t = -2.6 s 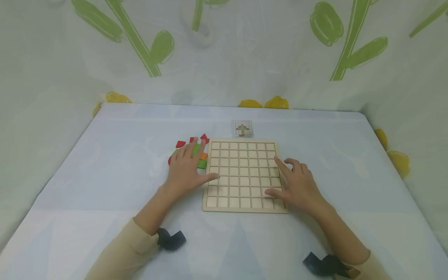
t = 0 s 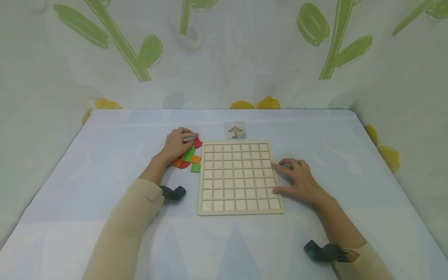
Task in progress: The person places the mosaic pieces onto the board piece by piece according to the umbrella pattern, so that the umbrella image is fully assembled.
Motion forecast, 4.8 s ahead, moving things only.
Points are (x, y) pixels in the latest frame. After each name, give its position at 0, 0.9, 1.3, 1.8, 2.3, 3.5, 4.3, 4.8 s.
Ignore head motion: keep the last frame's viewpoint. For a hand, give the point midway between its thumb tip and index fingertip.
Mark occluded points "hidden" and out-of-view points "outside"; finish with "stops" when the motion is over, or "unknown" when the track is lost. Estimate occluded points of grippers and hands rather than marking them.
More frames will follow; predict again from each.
red triangle tile: (197, 139) (197, 139) (197, 139) (194, 139) (198, 142) (229, 142) (237, 152) (237, 155)
left hand: (194, 138) (195, 138) (192, 139) (191, 140) (195, 142) (227, 142) (236, 152) (235, 154)

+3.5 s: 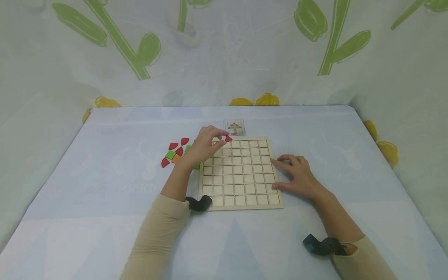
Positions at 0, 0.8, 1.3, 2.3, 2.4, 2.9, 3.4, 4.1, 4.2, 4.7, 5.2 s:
red triangle tile: (228, 139) (236, 149) (236, 152) stops
left hand: (226, 139) (235, 149) (234, 151) (228, 152) (226, 152) (212, 149) (200, 144) (197, 141) stops

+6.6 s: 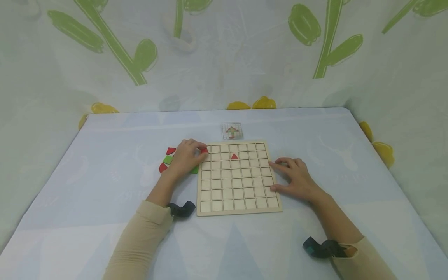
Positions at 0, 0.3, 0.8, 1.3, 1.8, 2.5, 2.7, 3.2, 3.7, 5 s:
red quarter-circle tile: (204, 150) (210, 152) (216, 156) (223, 160) (224, 163) stops
left hand: (205, 150) (211, 152) (218, 157) (224, 161) (224, 164) (224, 166) (225, 165) (226, 164) (225, 163) (205, 150)

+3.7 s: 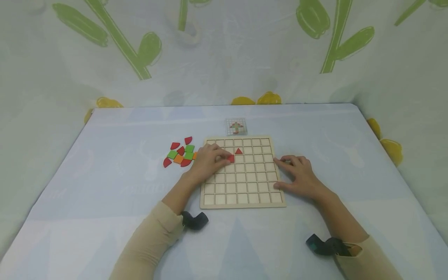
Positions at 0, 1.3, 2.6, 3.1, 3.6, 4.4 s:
red quarter-circle tile: (188, 140) (188, 140) (188, 140) (191, 139) (194, 138) (198, 140)
left hand: (229, 159) (209, 146) (184, 139) (188, 137) (190, 137) (195, 140)

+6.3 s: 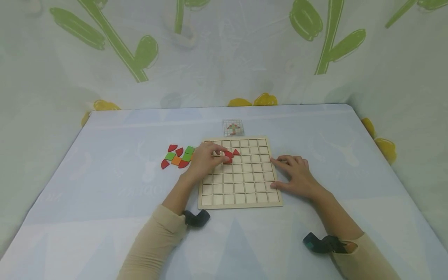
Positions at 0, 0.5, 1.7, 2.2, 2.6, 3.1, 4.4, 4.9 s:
red quarter-circle tile: (229, 154) (237, 155) (246, 158) stops
left hand: (227, 155) (236, 156) (244, 158) (241, 159) (235, 159) (223, 157) (183, 157) (167, 160)

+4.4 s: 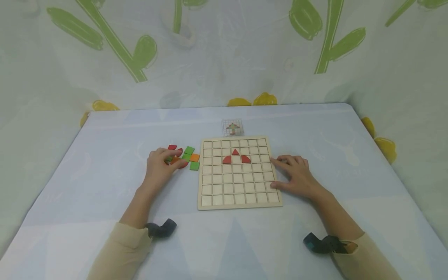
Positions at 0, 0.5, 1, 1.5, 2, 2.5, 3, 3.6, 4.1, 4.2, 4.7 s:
red quarter-circle tile: hidden (163, 163) (165, 163) (165, 163) (173, 162) (181, 163) (194, 164) (207, 166) (214, 166) stops
left hand: (182, 157) (166, 160) (161, 164) (163, 164) (172, 163) (182, 164) (194, 166) (208, 167) (215, 168) stops

